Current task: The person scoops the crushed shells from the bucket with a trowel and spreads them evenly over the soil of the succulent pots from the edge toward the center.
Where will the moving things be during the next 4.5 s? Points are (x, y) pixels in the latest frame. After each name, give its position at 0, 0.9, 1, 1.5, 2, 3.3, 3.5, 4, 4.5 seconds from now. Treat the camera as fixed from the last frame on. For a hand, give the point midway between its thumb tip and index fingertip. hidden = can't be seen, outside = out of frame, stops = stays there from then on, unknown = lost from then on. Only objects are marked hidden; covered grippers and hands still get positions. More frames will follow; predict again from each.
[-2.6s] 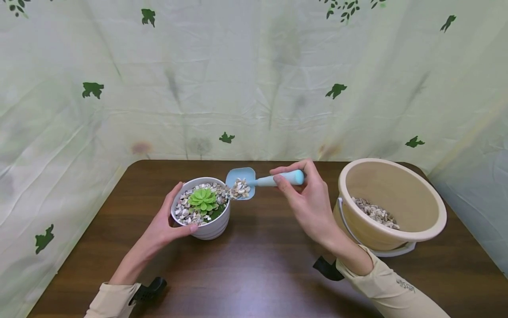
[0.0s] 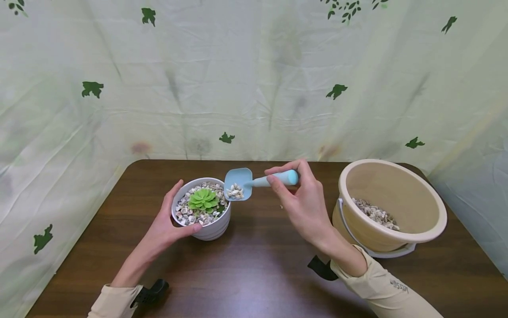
light blue trowel: (254, 183) (253, 184) (252, 184) (254, 184) (254, 184) (250, 184) (252, 184) (262, 181) (276, 180)
right hand: (265, 176) (264, 178) (263, 178) (264, 177) (260, 178) (259, 192) (262, 193) (283, 179) (305, 172)

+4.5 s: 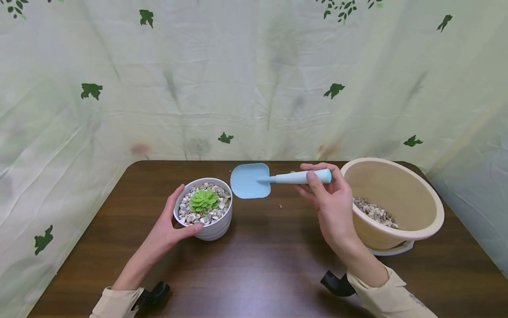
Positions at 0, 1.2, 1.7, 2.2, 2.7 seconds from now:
light blue trowel: (274, 179) (398, 148) (394, 178) (376, 197) (375, 199)
right hand: (303, 171) (451, 129) (413, 139) (374, 163) (373, 163)

